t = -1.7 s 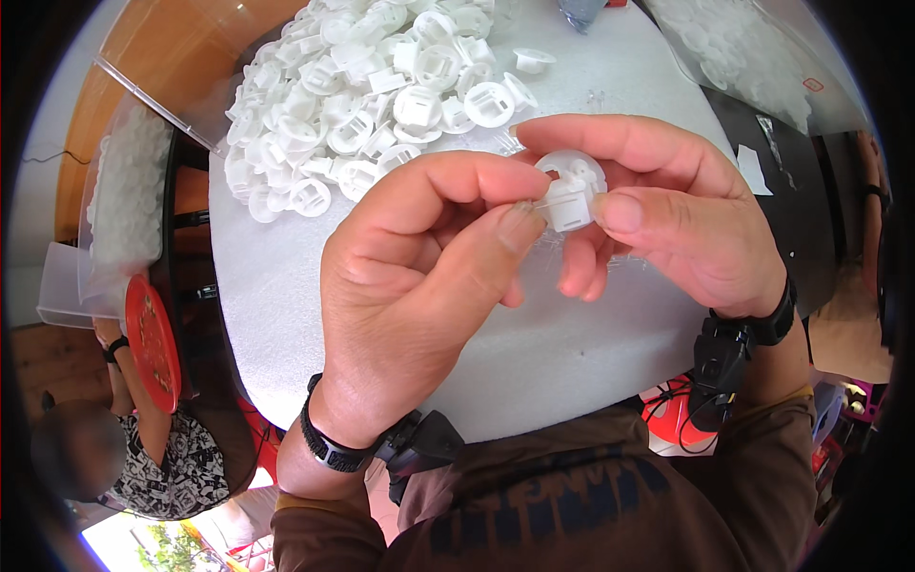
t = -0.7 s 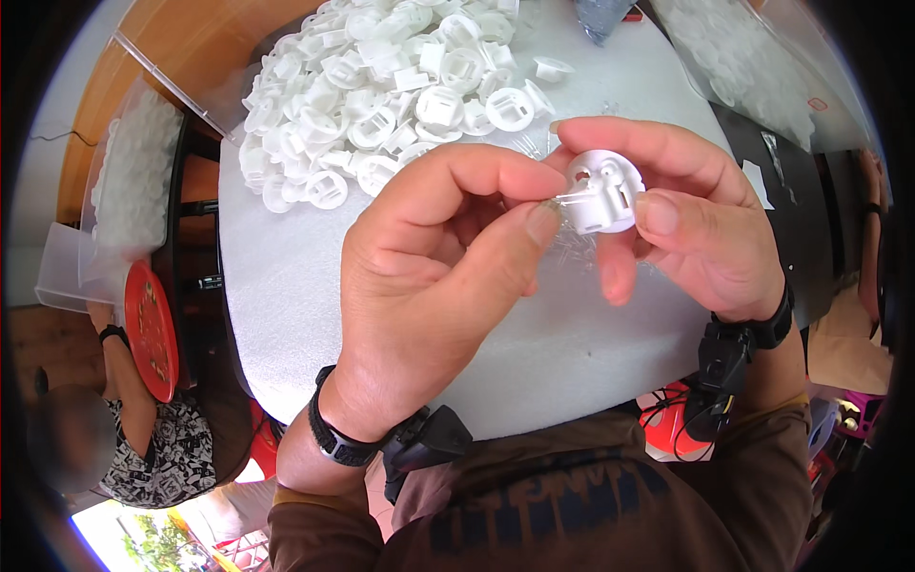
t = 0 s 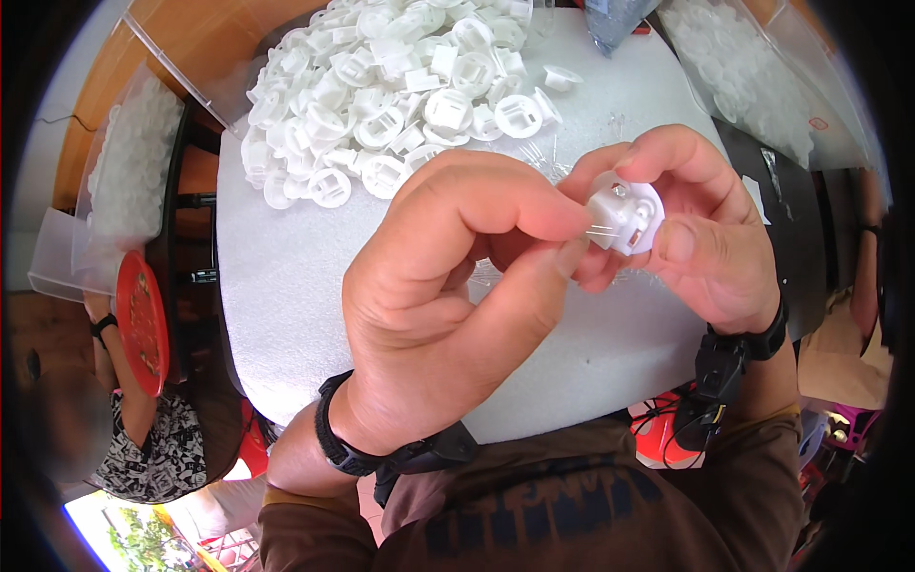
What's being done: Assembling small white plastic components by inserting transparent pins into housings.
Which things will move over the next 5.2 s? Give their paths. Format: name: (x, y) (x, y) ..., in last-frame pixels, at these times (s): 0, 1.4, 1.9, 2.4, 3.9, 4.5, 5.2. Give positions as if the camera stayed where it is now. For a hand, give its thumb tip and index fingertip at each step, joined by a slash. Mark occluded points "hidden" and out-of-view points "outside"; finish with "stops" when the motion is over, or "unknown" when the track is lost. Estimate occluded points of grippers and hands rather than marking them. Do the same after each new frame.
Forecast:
white round plastic housing: (625, 214) (618, 208) (615, 211) (612, 211) (597, 216) (598, 212) (589, 236)
clear two-legged LED pin: (596, 230) (603, 229) (599, 224) (596, 231) (572, 221) (568, 222) hidden
left hand: (548, 253)/(561, 219) (548, 258)/(564, 233) (545, 259)/(560, 234) (541, 272)/(570, 251) (545, 227)/(540, 207) (548, 219)/(547, 206) (542, 207)/(569, 201)
right hand: (683, 231)/(617, 157) (653, 270)/(654, 187) (651, 282)/(640, 186) (644, 274)/(629, 193) (622, 274)/(597, 170) (607, 271)/(603, 158) (589, 276)/(587, 199)

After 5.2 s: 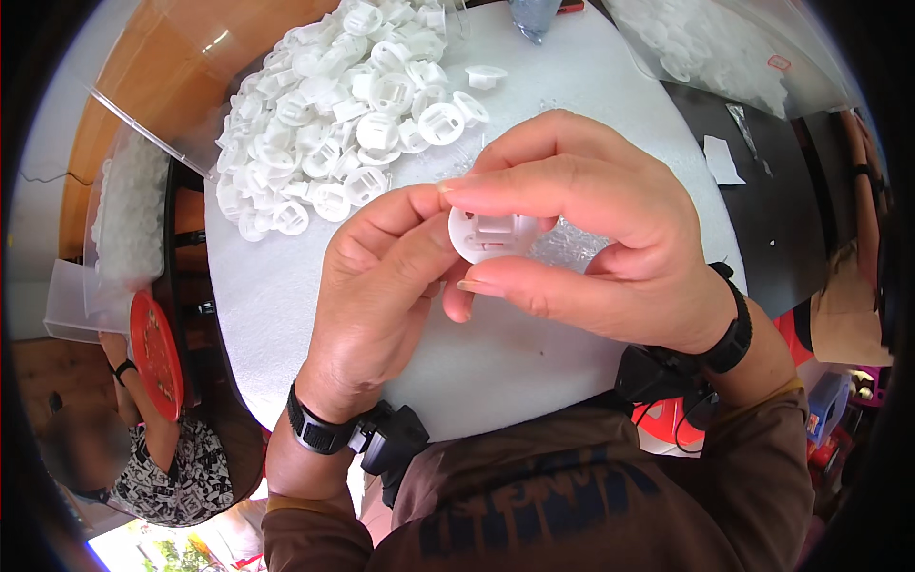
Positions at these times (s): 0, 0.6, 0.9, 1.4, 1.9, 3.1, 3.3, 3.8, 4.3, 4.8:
white round plastic housing: (492, 232) (494, 215) (491, 199) (492, 209) (491, 189) hidden hidden hidden hidden hidden
pile of clear LED pins: (563, 243) (563, 243) (563, 243) (563, 243) (563, 243) (563, 243) (563, 243) (563, 243) (512, 222) (488, 235)
left hand: (444, 212)/(480, 200) (447, 219)/(477, 197) (434, 215)/(468, 198) (453, 224)/(481, 199) (440, 206)/(476, 187) (283, 158)/(297, 145) (348, 193)/(354, 183) (384, 234)/(383, 218) (499, 320)/(510, 234) (432, 369)/(432, 313)
right hand: (498, 271)/(458, 201) (498, 261)/(458, 190) (500, 244)/(470, 168) (498, 256)/(462, 180) (489, 233)/(464, 167) (596, 60)/(544, 67) (598, 57)/(548, 64) (576, 87)/(532, 91) (593, 53)/(556, 57) (578, 68)/(532, 67)

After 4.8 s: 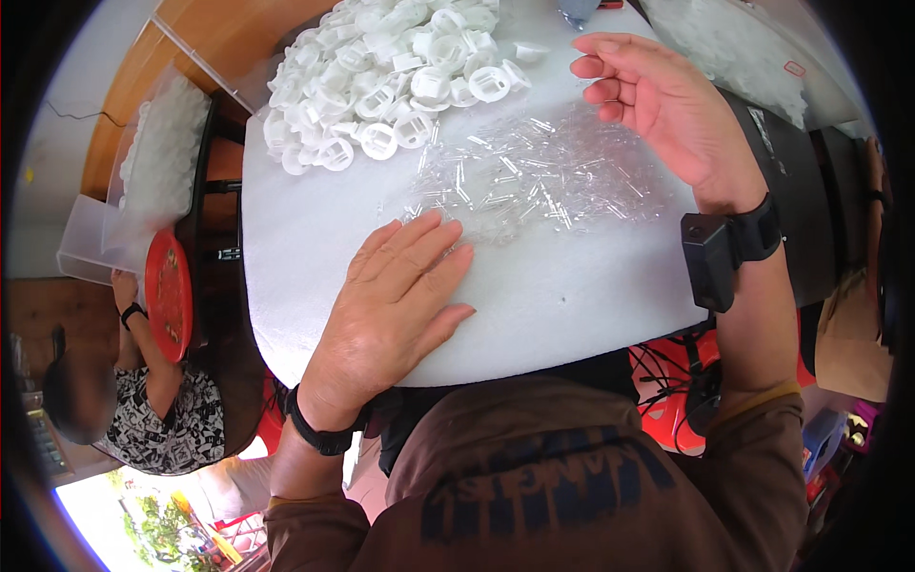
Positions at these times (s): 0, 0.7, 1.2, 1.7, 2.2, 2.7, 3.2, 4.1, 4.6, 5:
white round plastic housing: (377, 140) (377, 140) (377, 140) (377, 140) (377, 140) (377, 140) (377, 140) (433, 151) (490, 166) (539, 150)
pile of clear LED pins: (529, 174) (526, 177) (519, 179) (517, 184) (516, 191) (517, 189) (542, 168) stops
left hand: (456, 312)/(464, 252) (434, 283)/(413, 224) (508, 307)/(509, 238) (576, 316)/(586, 238) (557, 341)/(570, 274) (478, 344)/(469, 283) (207, 249)/(226, 222) (368, 158)/(366, 141) (442, 154)/(470, 164) (500, 134)/(521, 147)
right hand: (616, 48)/(576, 45) (619, 47)/(580, 48) (615, 49)/(588, 52) (593, 69)/(572, 74) (577, 85)/(563, 86) (576, 82)/(568, 84) (606, 57)/(585, 58) (601, 63)/(579, 67) (561, 116)/(511, 114) (580, 107)/(503, 117)

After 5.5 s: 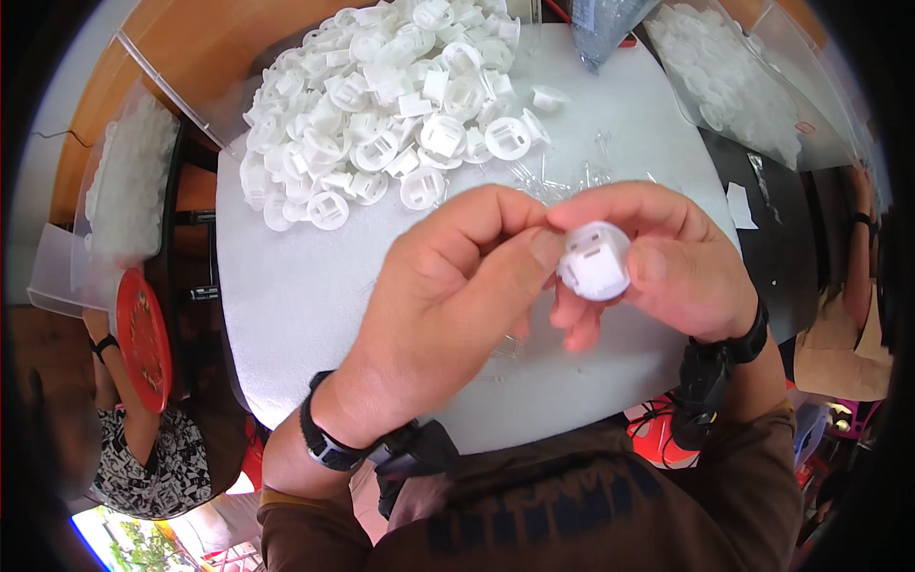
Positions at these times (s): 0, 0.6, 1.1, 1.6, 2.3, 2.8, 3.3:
white round plastic housing: (593, 262) hidden hidden hidden (609, 160) (615, 184) (615, 214)
clear two-legged LED pin: hidden hidden hidden (598, 332) (594, 294) (586, 241) (585, 239)
left hand: (551, 240)/(557, 239) (546, 357)/(580, 348) (538, 325)/(577, 315) (550, 322)/(581, 315) (560, 293)/(573, 272) (548, 248)/(552, 202) (551, 238)/(551, 194)
right hand: (642, 246)/(545, 214) (728, 97)/(645, 80) (735, 109)/(659, 106) (728, 118)/(648, 105) (686, 191)/(584, 114) (680, 228)/(574, 139) (669, 243)/(568, 180)

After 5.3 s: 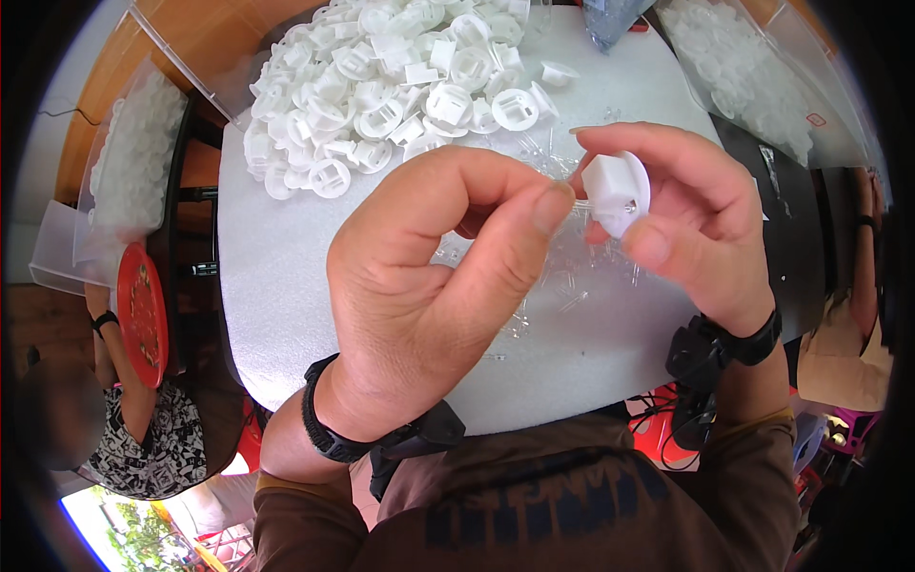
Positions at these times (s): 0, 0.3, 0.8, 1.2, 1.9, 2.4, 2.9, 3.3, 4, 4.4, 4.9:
white round plastic housing: (616, 192) (604, 202) (603, 208) (603, 208) (609, 198) (601, 211) (614, 223) (596, 221) (616, 206) (610, 195) hidden
clear two-legged LED pin: (583, 206) (589, 219) (582, 224) (578, 217) (570, 217) (568, 222) (563, 230) (561, 223) (557, 211) hidden hidden
left hand: (552, 201)/(539, 196) (564, 225)/(556, 207) (556, 228)/(544, 210) (563, 228)/(545, 213) (547, 239)/(544, 216) (548, 237)/(560, 224) (539, 234)/(565, 214) (527, 230)/(564, 205) (544, 212)/(539, 183) (560, 217)/(555, 183) (519, 185)/(515, 151)
right hand: (643, 247)/(585, 138) (631, 253)/(582, 148) (646, 241)/(570, 163) (654, 225)/(569, 147) (628, 266)/(582, 144) (610, 279)/(578, 159) (599, 292)/(592, 178) (583, 272)/(581, 174) (599, 273)/(603, 149) (603, 260)/(595, 149) unknown

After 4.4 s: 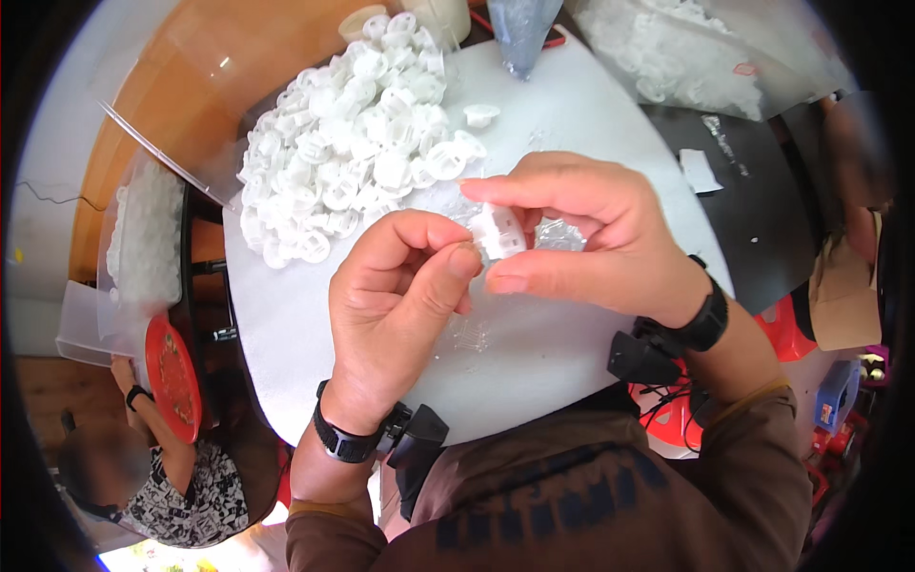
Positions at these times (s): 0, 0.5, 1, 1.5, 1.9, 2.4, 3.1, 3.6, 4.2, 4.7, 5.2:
white round plastic housing: (445, 160) (445, 160) (445, 160) (445, 160) (454, 186) (467, 225) (502, 226) (506, 174) (501, 157) (505, 180) (505, 171)
left hand: (464, 256)/(458, 230) (433, 237)/(431, 210) (410, 224)/(410, 214) (454, 231)/(453, 206) (454, 184)/(453, 158) (443, 225)/(437, 192) (451, 232)/(471, 202) (489, 292)/(488, 279) (513, 319)/(516, 303) (507, 315)/(510, 311) (450, 262)/(449, 230)
right hand: (505, 281)/(475, 199) outside (597, 80)/(546, 77) (580, 92)/(539, 95) (578, 109)/(530, 113) (509, 214)/(469, 201) (512, 199)/(461, 198) (547, 126)/(474, 136) (540, 114)/(479, 129) (524, 169)/(467, 150) (526, 157)/(467, 135)

